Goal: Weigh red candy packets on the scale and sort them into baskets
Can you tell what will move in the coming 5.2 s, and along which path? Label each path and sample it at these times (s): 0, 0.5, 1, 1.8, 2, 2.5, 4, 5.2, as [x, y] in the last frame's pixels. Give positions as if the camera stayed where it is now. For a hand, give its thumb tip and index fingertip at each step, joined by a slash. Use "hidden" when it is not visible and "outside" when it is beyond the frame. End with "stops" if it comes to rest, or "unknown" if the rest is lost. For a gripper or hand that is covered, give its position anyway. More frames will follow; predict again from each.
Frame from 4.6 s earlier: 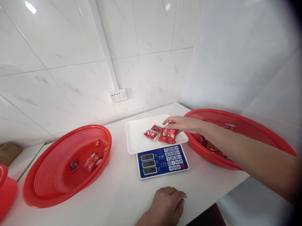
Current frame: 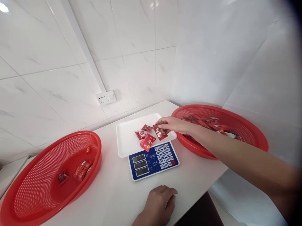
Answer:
dark red candy packet: [160, 131] [157, 137] [157, 137] [157, 137] [157, 137] [157, 137] [157, 137] hidden
red candy packet with round logo: hidden [172, 125] [181, 131] [149, 134] [149, 134] [149, 134] [149, 134] [149, 130]
left hand: [172, 198]/[179, 194] [172, 199]/[179, 195] [174, 200]/[179, 194] [172, 198]/[178, 193] [173, 199]/[178, 194] [174, 199]/[178, 194] [105, 163]/[101, 158] [153, 130]/[150, 128]
right hand: [159, 126]/[155, 127] [168, 126]/[164, 124] [176, 131]/[173, 127] [169, 131]/[164, 124] [188, 137]/[182, 128] [191, 143]/[188, 137] [192, 145]/[188, 140] [193, 146]/[189, 141]

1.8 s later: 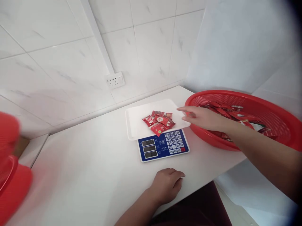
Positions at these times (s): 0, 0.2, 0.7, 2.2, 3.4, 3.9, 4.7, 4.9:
small dark red candy: [157, 114] [157, 114] [157, 114] [157, 114] [157, 114] [157, 114] [165, 113] [167, 113]
red candy packet with white lettering: [150, 121] [150, 121] [150, 121] [150, 121] hidden [112, 115] hidden hidden
dark red candy packet: [168, 123] [168, 123] [168, 123] [168, 123] hidden [113, 110] hidden hidden
red candy packet with round logo: [160, 119] [160, 119] [160, 119] [160, 119] [159, 115] [114, 123] [100, 139] [100, 139]
left hand: [180, 180]/[186, 176] [181, 181]/[186, 177] [181, 181]/[186, 177] [115, 144]/[112, 139] [164, 115]/[161, 113] [117, 108]/[113, 108] [177, 113]/[167, 111] [171, 114]/[168, 112]
right hand: [183, 117]/[177, 109] [204, 124]/[198, 115] [206, 131]/[203, 125] [208, 132]/[203, 127] stops

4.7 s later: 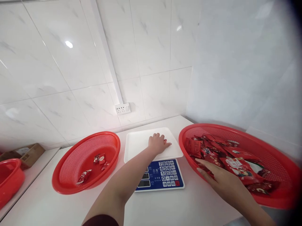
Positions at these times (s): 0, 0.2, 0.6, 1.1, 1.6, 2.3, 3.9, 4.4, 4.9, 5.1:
tiny red candy: [165, 141] [166, 141] [138, 146] [108, 152] stops
red and yellow candy packet: hidden hidden hidden hidden hidden hidden hidden [195, 139] [154, 136] [154, 136]
left hand: [171, 142]/[164, 139] [166, 142]/[165, 140] [115, 141]/[114, 138] [162, 210]/[168, 211] [162, 209]/[166, 212] [164, 211]/[167, 213] unknown
right hand: [199, 167]/[196, 160] [199, 168]/[194, 160] [198, 168]/[193, 159] [206, 166]/[199, 151] [208, 155]/[200, 150] [196, 160]/[200, 149] [202, 152]/[198, 151] [192, 137]/[192, 135] [187, 136]/[182, 128] [219, 159]/[210, 151]

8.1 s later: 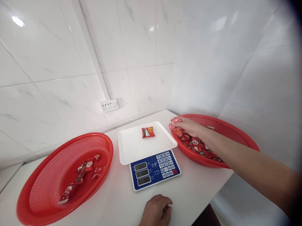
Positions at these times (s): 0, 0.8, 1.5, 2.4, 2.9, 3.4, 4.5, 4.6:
pink and white candy packet: [175, 121] [160, 134] [156, 137] [160, 135] stops
red candy packet with black and white print: [178, 131] [146, 147] stops
small red wrapped candy: hidden [168, 141] [159, 148] stops
right hand: [171, 124]/[170, 122] [159, 130]/[158, 124] [155, 140]/[153, 133] unknown

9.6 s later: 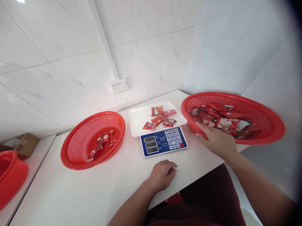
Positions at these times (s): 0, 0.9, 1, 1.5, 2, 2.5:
large red basket full of candy: [231, 118] [222, 117] stops
small red wrapped candy: [168, 124] [168, 124] [168, 124] [168, 124] [170, 124] [186, 124]
right hand: [199, 132]/[198, 123] [173, 127]/[170, 126] [174, 126]/[172, 127] [174, 125]/[173, 127] [177, 122]/[176, 125] [180, 123]/[178, 125]

